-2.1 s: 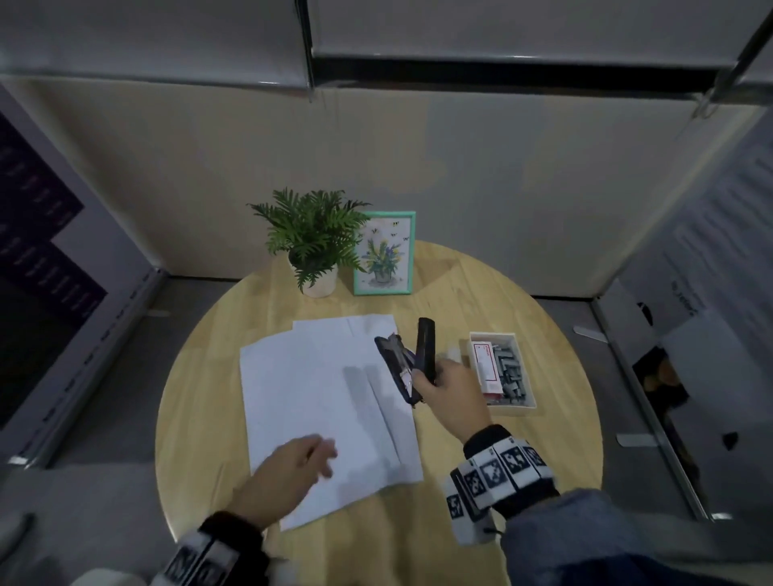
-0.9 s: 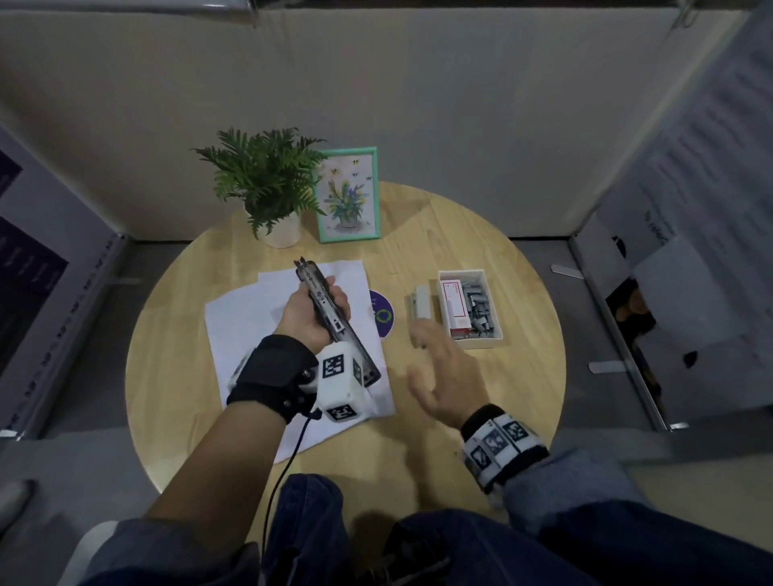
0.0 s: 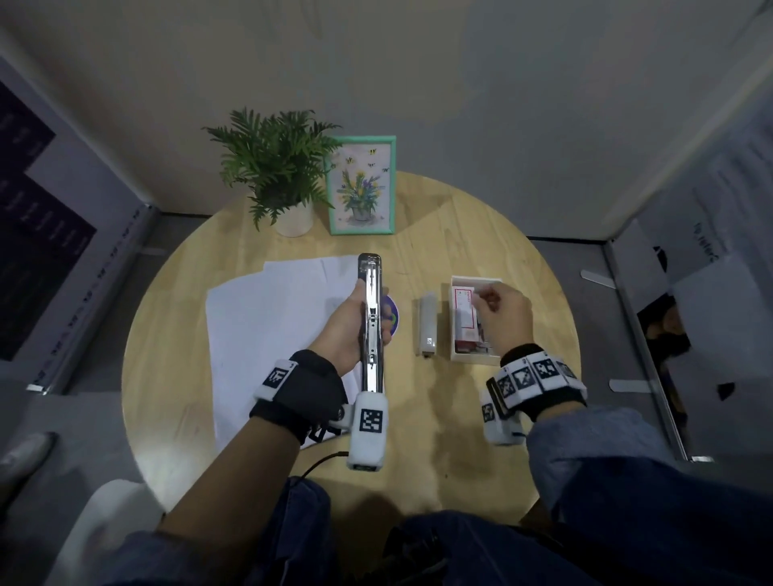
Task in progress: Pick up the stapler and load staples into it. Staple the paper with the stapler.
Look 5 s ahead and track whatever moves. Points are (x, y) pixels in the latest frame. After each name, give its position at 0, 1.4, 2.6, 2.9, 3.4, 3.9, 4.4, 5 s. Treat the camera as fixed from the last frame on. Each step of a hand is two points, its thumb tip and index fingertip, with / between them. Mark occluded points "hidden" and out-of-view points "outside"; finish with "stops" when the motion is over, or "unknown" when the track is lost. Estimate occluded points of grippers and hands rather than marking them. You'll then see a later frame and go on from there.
black stapler: (371, 324) (400, 339) (383, 373) (418, 377) (384, 390) (387, 387) (369, 391) (370, 397)
white paper sheets: (272, 341) (272, 341) (272, 341) (272, 341) (272, 341) (248, 348) (223, 305) (260, 313)
left hand: (361, 277)/(389, 294) (402, 290)/(422, 312) (365, 358)/(389, 384) (285, 351)/(294, 351) (243, 366)/(198, 360) (203, 365)/(203, 342) (159, 305)/(166, 274) (188, 295)/(207, 271)
right hand: (477, 297)/(472, 296) (414, 279)/(420, 272) (417, 316)/(367, 339) (445, 330)/(413, 350) (399, 330)/(371, 368) (380, 356)/(370, 376) (376, 342)/(377, 385) (374, 356)/(380, 395)

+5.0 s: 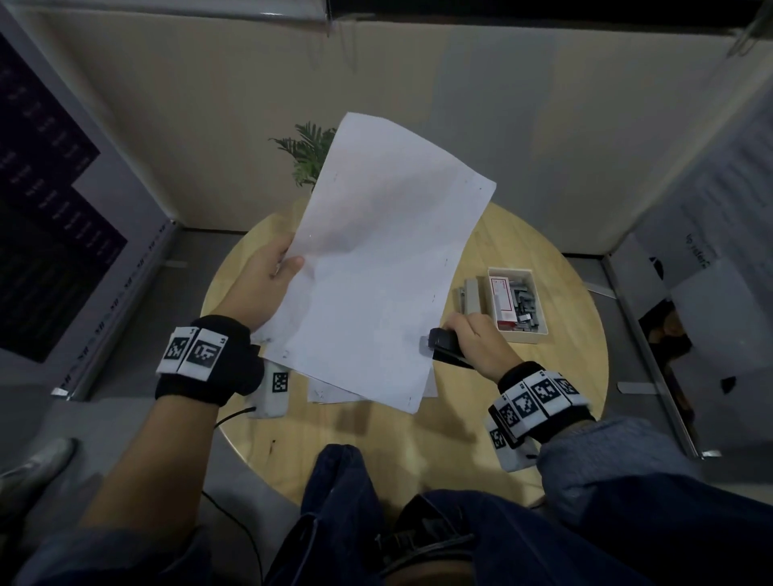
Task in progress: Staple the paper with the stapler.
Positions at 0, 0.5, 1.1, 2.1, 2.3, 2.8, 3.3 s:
black stapler: (449, 347) (452, 345) (445, 345) (443, 298) (442, 305) stops
white paper sheets: (377, 263) (384, 263) (388, 256) (335, 240) (346, 240) (338, 213) (387, 232)
left hand: (302, 258)/(320, 237) (309, 256)/(325, 238) (311, 255)/(329, 242) (277, 280)/(281, 264) (289, 280)/(296, 270) (370, 263)/(390, 280) (390, 255)/(413, 272)
right hand: (449, 314)/(462, 341) (453, 313)/(460, 339) (457, 307)/(459, 344) (437, 296)/(458, 291) (441, 259)/(431, 283) (421, 278)/(416, 283) (431, 284)/(430, 293)

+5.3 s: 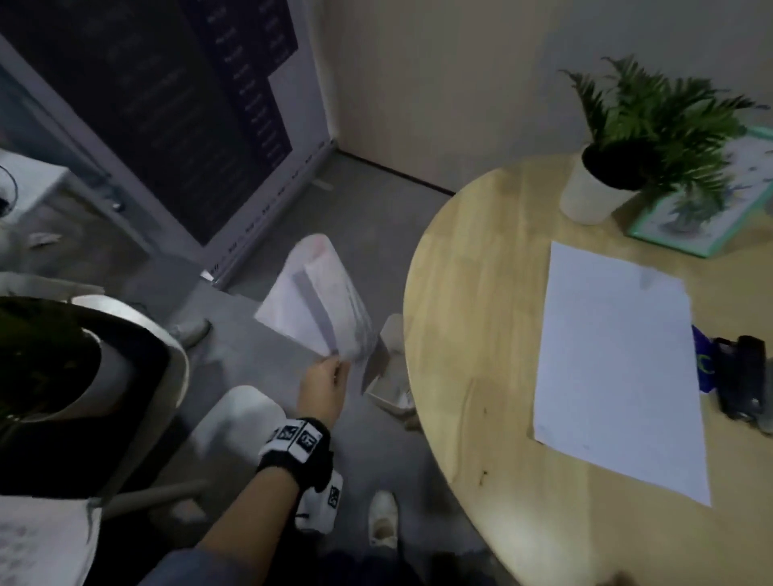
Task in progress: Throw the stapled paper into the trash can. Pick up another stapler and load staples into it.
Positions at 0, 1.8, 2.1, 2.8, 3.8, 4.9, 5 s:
light grey stapler: (767, 405) (767, 405) (767, 405) hidden outside outside outside

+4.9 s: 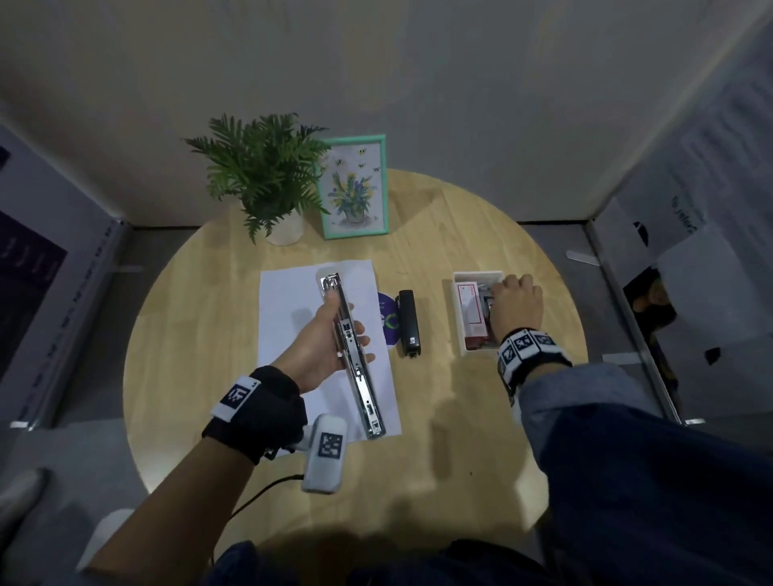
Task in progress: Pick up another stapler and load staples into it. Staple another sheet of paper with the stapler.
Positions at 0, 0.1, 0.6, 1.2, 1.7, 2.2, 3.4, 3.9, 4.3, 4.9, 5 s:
light grey stapler: (353, 353) (351, 354) (363, 361) (347, 399) (345, 411) (348, 401) (435, 369) (418, 391) (368, 341) (418, 340) (419, 336)
white paper sheets: (302, 326) (302, 326) (302, 326) (302, 326) (302, 326) (302, 326) (302, 326) (278, 396) (243, 434) (229, 399) (216, 364)
left hand: (334, 289)/(360, 310) (332, 290)/(357, 311) (350, 303)/(365, 316) (348, 342)/(365, 332) (345, 353)/(364, 340) (337, 349)/(354, 336) (290, 378)/(263, 378) (253, 415)/(224, 388) (217, 384)/(231, 373) (187, 346)/(149, 324) (235, 360)/(183, 336)
right hand: (504, 297)/(501, 293) (502, 296)/(500, 298) (497, 293)/(491, 287) (355, 328)/(347, 326) (351, 335)/(340, 336) (348, 331)/(356, 328) (457, 315)/(434, 329) (382, 368)/(397, 379) (348, 356)/(354, 338) (383, 321)/(387, 323) (388, 308)/(395, 319)

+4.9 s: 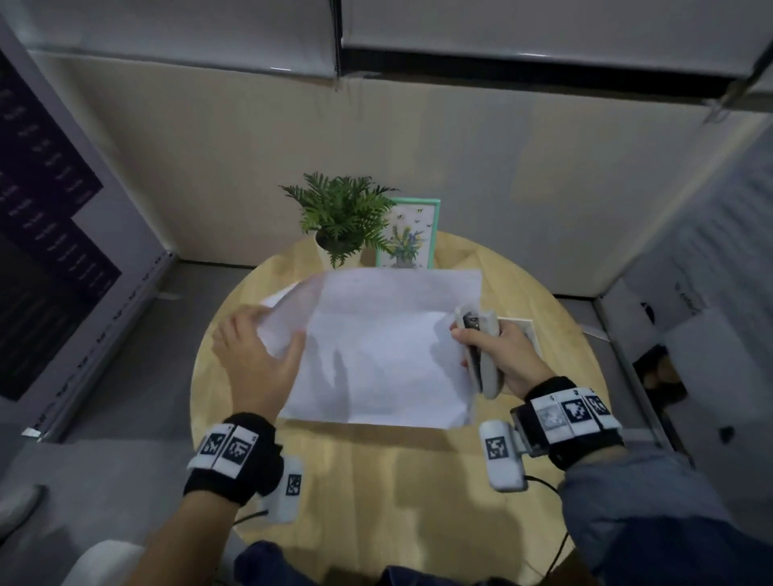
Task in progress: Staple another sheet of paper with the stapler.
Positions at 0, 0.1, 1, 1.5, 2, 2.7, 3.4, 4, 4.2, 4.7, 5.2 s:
light grey stapler: (479, 352) (481, 347) (487, 383) (474, 361) (474, 360) (483, 375) (469, 347) hidden hidden hidden hidden
white paper sheets: (374, 348) (377, 321) (363, 242) (381, 242) (385, 240) (356, 227) (356, 180) (368, 187) (393, 182) (397, 232) (388, 206)
left hand: (299, 331)/(268, 313) (330, 350)/(288, 327) (329, 295)/(325, 288) (344, 299)/(340, 279) (348, 299)/(344, 280) (332, 303)/(321, 288) (325, 302)/(306, 290) (385, 291)/(387, 275) (417, 280)/(415, 255) (384, 257)/(393, 237) (391, 247)/(401, 222)
right hand: (451, 333)/(453, 336) (456, 323)/(461, 332) (491, 340)/(465, 371) (487, 326)/(489, 363) (490, 326)/(485, 361) (470, 347)/(474, 361) (470, 324)/(477, 325) (435, 285)/(438, 262) (428, 310)/(411, 289) (428, 319)/(442, 306) (429, 308)/(428, 283)

